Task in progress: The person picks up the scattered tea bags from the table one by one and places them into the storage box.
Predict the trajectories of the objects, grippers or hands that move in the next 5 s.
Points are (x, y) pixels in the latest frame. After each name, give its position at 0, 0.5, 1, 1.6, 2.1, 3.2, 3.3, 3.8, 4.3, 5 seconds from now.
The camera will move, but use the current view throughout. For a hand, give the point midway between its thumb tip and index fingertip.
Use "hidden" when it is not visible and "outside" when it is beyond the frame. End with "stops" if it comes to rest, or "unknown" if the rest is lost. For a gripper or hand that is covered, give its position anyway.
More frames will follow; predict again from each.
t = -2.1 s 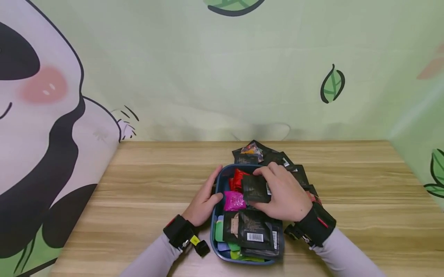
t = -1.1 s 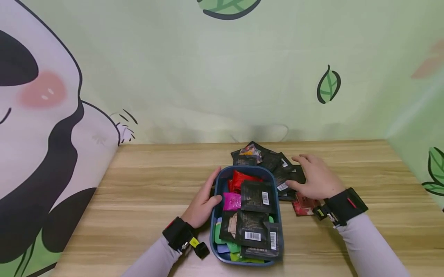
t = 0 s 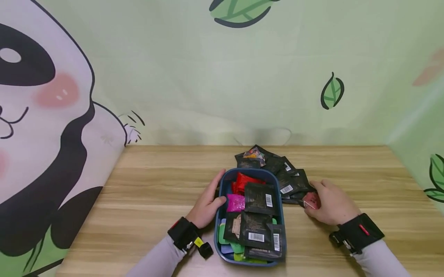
red and black tea bag: (312, 201) (313, 204) (310, 200) (259, 211) (250, 223) (259, 225) stops
right hand: (299, 192) (305, 200) (296, 193) (243, 203) (236, 215) (272, 171) (276, 169) (271, 179) (273, 183) (282, 178)

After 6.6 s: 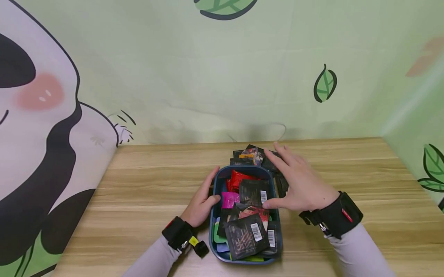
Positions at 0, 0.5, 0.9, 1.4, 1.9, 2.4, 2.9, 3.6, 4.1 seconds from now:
black tea bag: (282, 185) (282, 185) (282, 185) (286, 191) (284, 180) (260, 195) (237, 229) (229, 217) (229, 217)
right hand: (258, 174) (273, 175) (276, 186) (276, 185) (276, 177) (250, 192) (223, 222) (255, 179) (282, 167)

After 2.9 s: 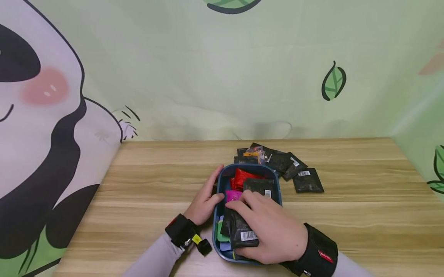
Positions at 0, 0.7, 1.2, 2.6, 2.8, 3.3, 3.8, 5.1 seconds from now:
black tea bag: (243, 230) (236, 218) stops
black tea bag: (307, 181) (307, 181) (307, 181) (317, 181) (317, 180) (292, 180) (258, 214) (236, 209)
right hand: (227, 221) (260, 178) (287, 166) (304, 179) (303, 180) (280, 178) (248, 206) (267, 168)

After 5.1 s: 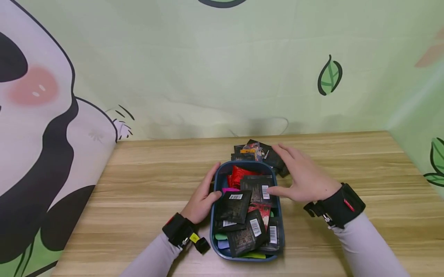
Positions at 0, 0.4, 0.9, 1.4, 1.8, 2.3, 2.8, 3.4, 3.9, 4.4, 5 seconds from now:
black tea bag: hidden hidden (271, 154) (277, 157) (288, 162) (284, 161) (287, 163) (279, 160) (242, 184) (236, 176) (236, 176)
black tea bag: (274, 159) (274, 159) (277, 162) (288, 168) (296, 172) hidden hidden hidden (292, 168) stops
right hand: (264, 165) (271, 159) (269, 163) (274, 166) (285, 169) (275, 159) (279, 157) (269, 157) (234, 179) (231, 171) (270, 164)

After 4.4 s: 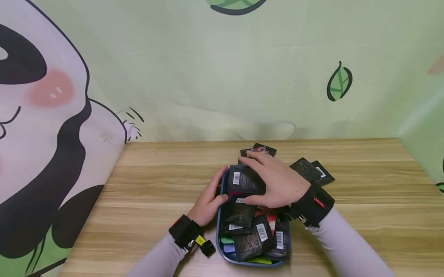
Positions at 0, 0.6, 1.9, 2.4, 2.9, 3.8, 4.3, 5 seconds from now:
black tea bag: (304, 171) (304, 171) (297, 175) (289, 169) (272, 181) (268, 193) stops
black tea bag: (323, 174) (323, 174) (323, 174) (323, 174) (323, 174) (323, 174) (313, 177) (312, 178)
right hand: (238, 174) (278, 168) (288, 172) (277, 168) (259, 178) (286, 164) (295, 173) (299, 177)

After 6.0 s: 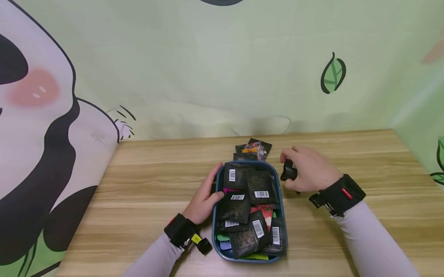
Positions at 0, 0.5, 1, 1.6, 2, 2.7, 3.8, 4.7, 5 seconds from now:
blue storage box: (249, 212) (249, 212) (249, 212) (249, 212) (250, 213) (283, 221) stops
black tea bag: (289, 172) (248, 178) (285, 185) stops
black tea bag: (245, 156) (245, 156) (245, 156) (245, 156) (245, 156) (245, 156) (256, 165) (266, 166) (292, 186)
left hand: (220, 173) (219, 173) (219, 174) (219, 173) (220, 174) (225, 170) (245, 161) (252, 161) (273, 176)
right hand: (277, 170) (241, 178) (237, 166) (257, 169) (268, 185) (294, 187) (297, 196) (294, 191) (294, 191)

